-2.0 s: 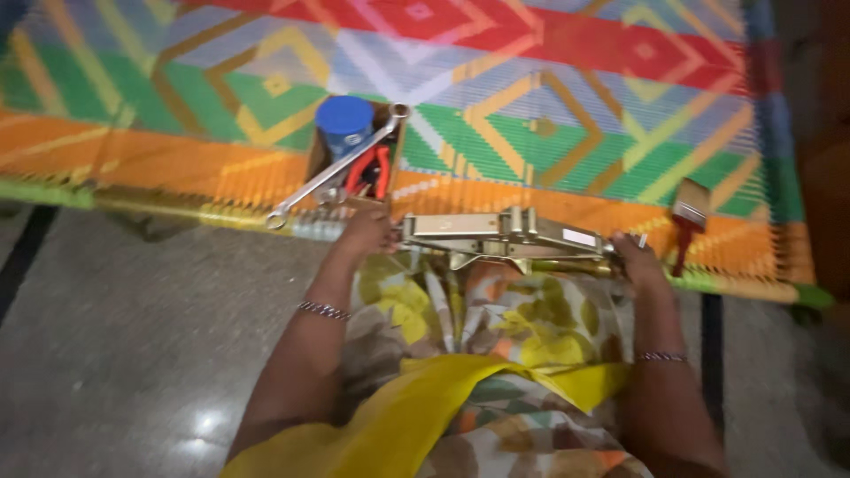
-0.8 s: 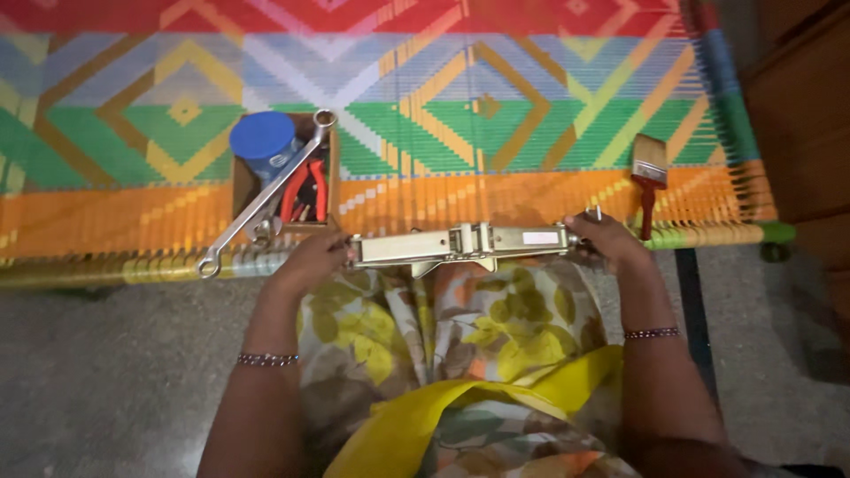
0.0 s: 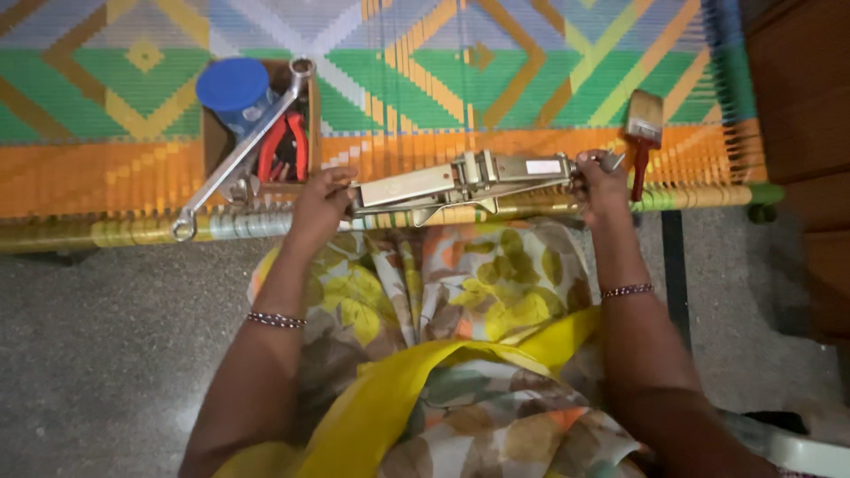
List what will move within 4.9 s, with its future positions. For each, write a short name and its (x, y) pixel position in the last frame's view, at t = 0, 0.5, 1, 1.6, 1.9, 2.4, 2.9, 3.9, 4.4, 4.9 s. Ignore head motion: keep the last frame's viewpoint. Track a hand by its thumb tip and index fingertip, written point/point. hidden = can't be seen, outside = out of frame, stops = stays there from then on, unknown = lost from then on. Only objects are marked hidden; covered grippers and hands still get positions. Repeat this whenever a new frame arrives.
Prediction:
metal scissor jack: (465, 183) (461, 162) (447, 153) (447, 152) (446, 148) (445, 145) (449, 140) stops
red-handled paintbrush: (643, 138) (643, 138) (643, 138) (647, 124) (657, 127) (566, 139) (634, 110) (592, 101) (566, 122) (658, 117)
small flat silver wrench: (615, 162) (611, 135) (584, 134) (568, 161) stops
left hand: (351, 194)/(352, 175) (349, 171)/(345, 156) (339, 168)/(330, 156) (347, 177)/(325, 159) (348, 169)/(326, 153) (359, 167)/(331, 153) stops
right hand: (581, 156)/(586, 158) (573, 133)/(574, 137) (580, 127)/(571, 142) (618, 160)/(641, 148) (648, 157)/(657, 143) (615, 166)/(610, 142) (686, 157)/(698, 131) (680, 120)/(681, 112) (642, 131)/(639, 124) (654, 136)/(666, 125)

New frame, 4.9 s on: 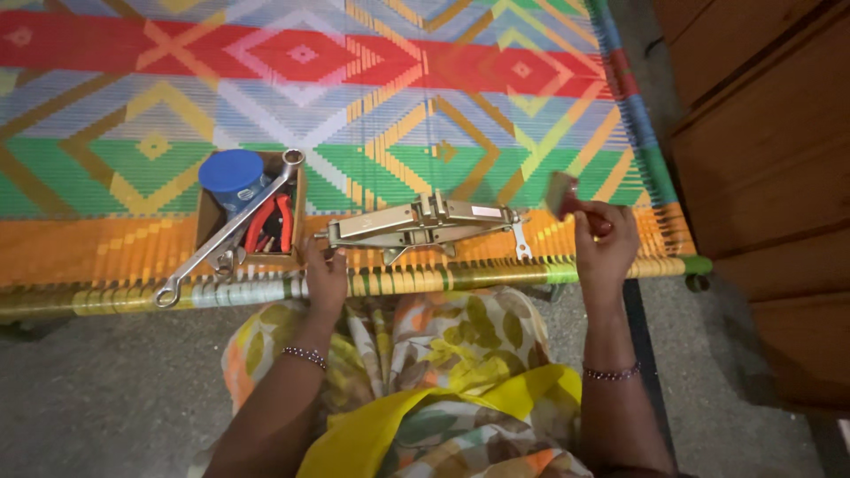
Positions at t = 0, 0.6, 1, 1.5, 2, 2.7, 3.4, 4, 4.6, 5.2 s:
metal scissor jack: (422, 222) (415, 223) (426, 218) (424, 219) (426, 220) (426, 221) (428, 220) (436, 223) (435, 223) (443, 221)
red-handled paintbrush: (571, 200) (507, 202) (548, 215) (471, 230) (514, 221) (402, 259) (356, 302) (348, 289) (335, 265) (359, 242)
left hand: (341, 251)/(312, 233) (338, 258)/(301, 231) (340, 255)/(306, 229) (339, 256)/(302, 228) (342, 254)/(311, 228) (332, 251)/(312, 226) (330, 247)/(317, 228) (338, 248)/(330, 233) (324, 243)/(340, 234) (326, 239)/(346, 237)
right hand: (579, 216)/(587, 208) (583, 209)/(579, 206) (601, 208)/(601, 211) (472, 251)/(478, 243) (571, 227)/(579, 222) (420, 328)/(408, 311) (395, 329)/(383, 311) (375, 318)/(361, 312) (364, 271)/(363, 256) (382, 231)/(385, 224)

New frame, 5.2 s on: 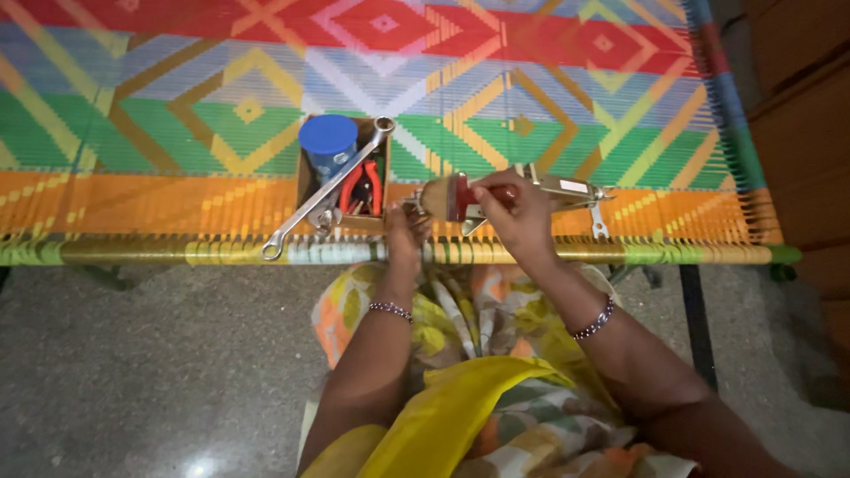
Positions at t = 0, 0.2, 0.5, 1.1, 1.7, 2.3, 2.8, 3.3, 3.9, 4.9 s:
metal scissor jack: (521, 190) (503, 192) (505, 185) (505, 185) (512, 186) stops
red-handled paintbrush: (462, 197) (513, 190) (541, 200) (499, 239) (538, 218) (558, 226) (546, 232) (572, 218) (501, 222) (544, 216)
left hand: (393, 205)/(410, 204) (393, 206)/(413, 205) (405, 214)/(429, 220) (445, 231)/(441, 227) (417, 218)/(408, 194) (423, 220)/(412, 183) (422, 221)/(409, 186) (409, 222)/(408, 185) stops
right hand: (477, 190)/(479, 185) (536, 190)/(540, 184) (620, 191)/(620, 189) (545, 229)/(537, 225) (560, 228)/(568, 228) (549, 246)/(560, 242) (537, 254)/(545, 249) (581, 231)/(583, 226) (515, 238)/(515, 232) (529, 238)/(533, 223)

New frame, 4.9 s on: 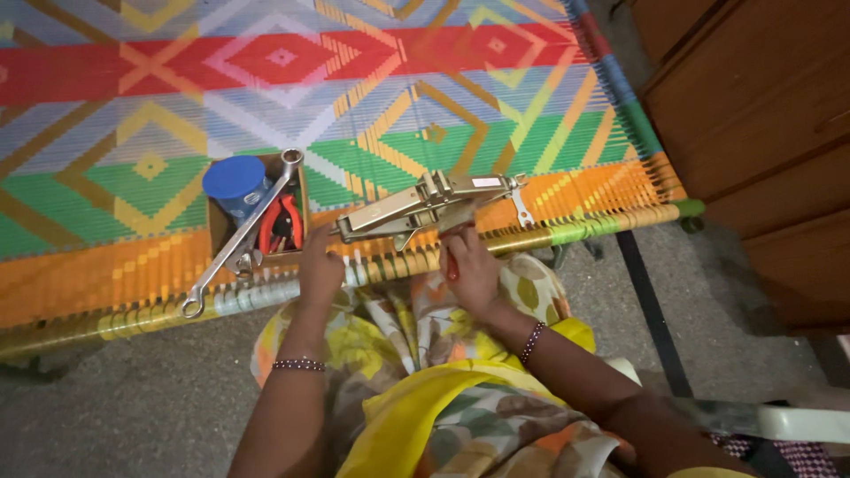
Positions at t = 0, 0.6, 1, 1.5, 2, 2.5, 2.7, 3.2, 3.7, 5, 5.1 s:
red-handled paintbrush: (456, 228) (461, 218) (452, 223) (473, 216) (423, 228) (428, 231) (429, 227) (429, 225) (415, 225) (436, 217) (439, 219)
right hand: (447, 252)/(447, 237) (440, 245)/(447, 232) (431, 243)/(441, 230) (449, 231)/(458, 221) (444, 221)/(444, 222) (435, 227)/(441, 225) (436, 226)/(441, 223) (431, 221)/(437, 217) (430, 223)/(433, 221) (451, 216)/(452, 211) (452, 212)/(454, 207)

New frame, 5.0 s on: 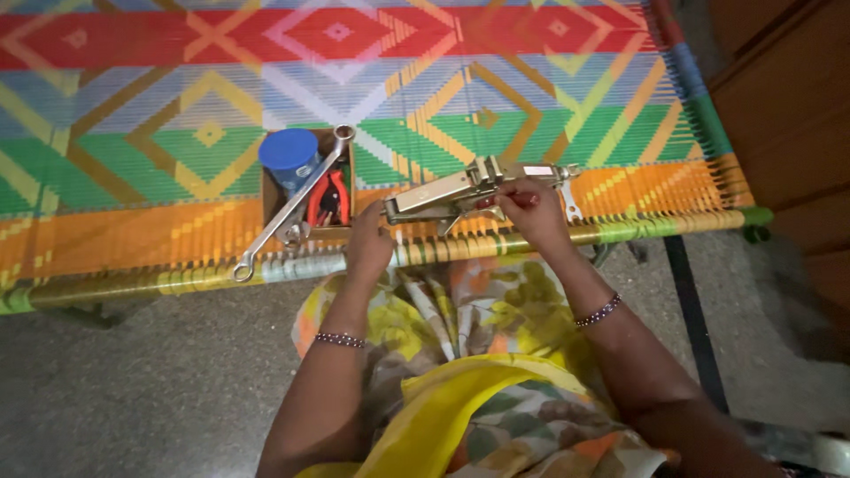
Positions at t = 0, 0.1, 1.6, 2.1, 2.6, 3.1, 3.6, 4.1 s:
metal scissor jack: (478, 187) (479, 188) (489, 183) (472, 183) (508, 167) (496, 141) (471, 143) (486, 154)
red-handled paintbrush: (483, 203) (487, 205) (580, 208) (587, 203) (603, 197) (640, 165) (599, 80) (552, 133)
left hand: (381, 230)/(376, 201) (382, 230)/(378, 201) (471, 217)/(467, 174) (494, 201)/(521, 141) (496, 175)/(497, 150) (467, 145)/(461, 116) (446, 154)/(436, 124) (465, 163)/(451, 141)
right hand: (499, 202)/(500, 198) (501, 199)/(503, 194) (618, 195)/(621, 194) (624, 196)/(623, 193) (658, 193)/(653, 190) (708, 172)/(701, 168) (645, 74)/(653, 60) (557, 102)/(559, 100)

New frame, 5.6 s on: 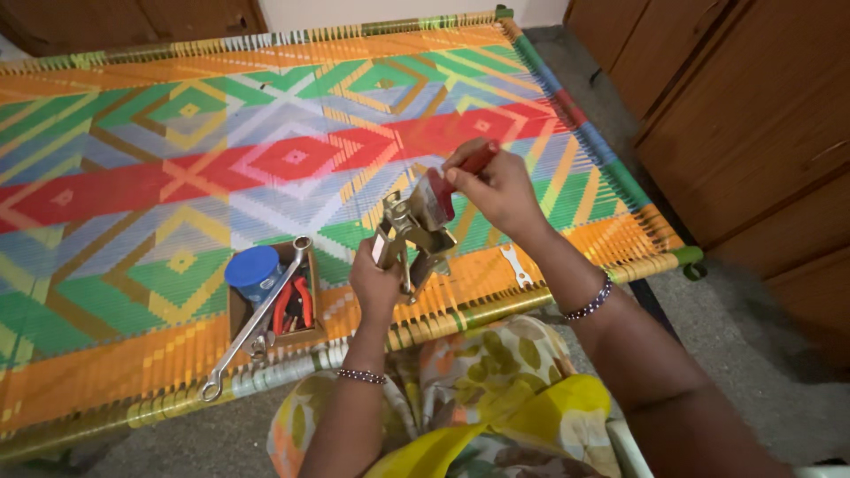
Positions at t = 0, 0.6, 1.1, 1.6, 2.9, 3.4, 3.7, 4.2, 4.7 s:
metal scissor jack: (410, 243) (405, 244) (405, 241) (372, 261) (382, 233) (400, 226) (400, 221) (394, 223) (395, 227)
red-handled paintbrush: (442, 190) (448, 215) (463, 147) (482, 223) (475, 247) (485, 235) (477, 262) (443, 290) (472, 261)
left hand: (396, 259)/(381, 241) (396, 257)/(374, 240) (394, 260)/(375, 239) (362, 279)/(353, 264) (384, 252)/(357, 237) (400, 247)/(375, 232) (407, 246)/(379, 231) (415, 247)/(384, 231) (415, 255)/(389, 239)
right hand: (451, 175)/(451, 169) (443, 202)/(443, 203) (467, 189)/(467, 176) (524, 217)/(517, 216) (506, 230)/(507, 226) (528, 244)/(532, 239) (498, 255)/(500, 253) (447, 293)/(450, 283) (488, 255)/(489, 253)

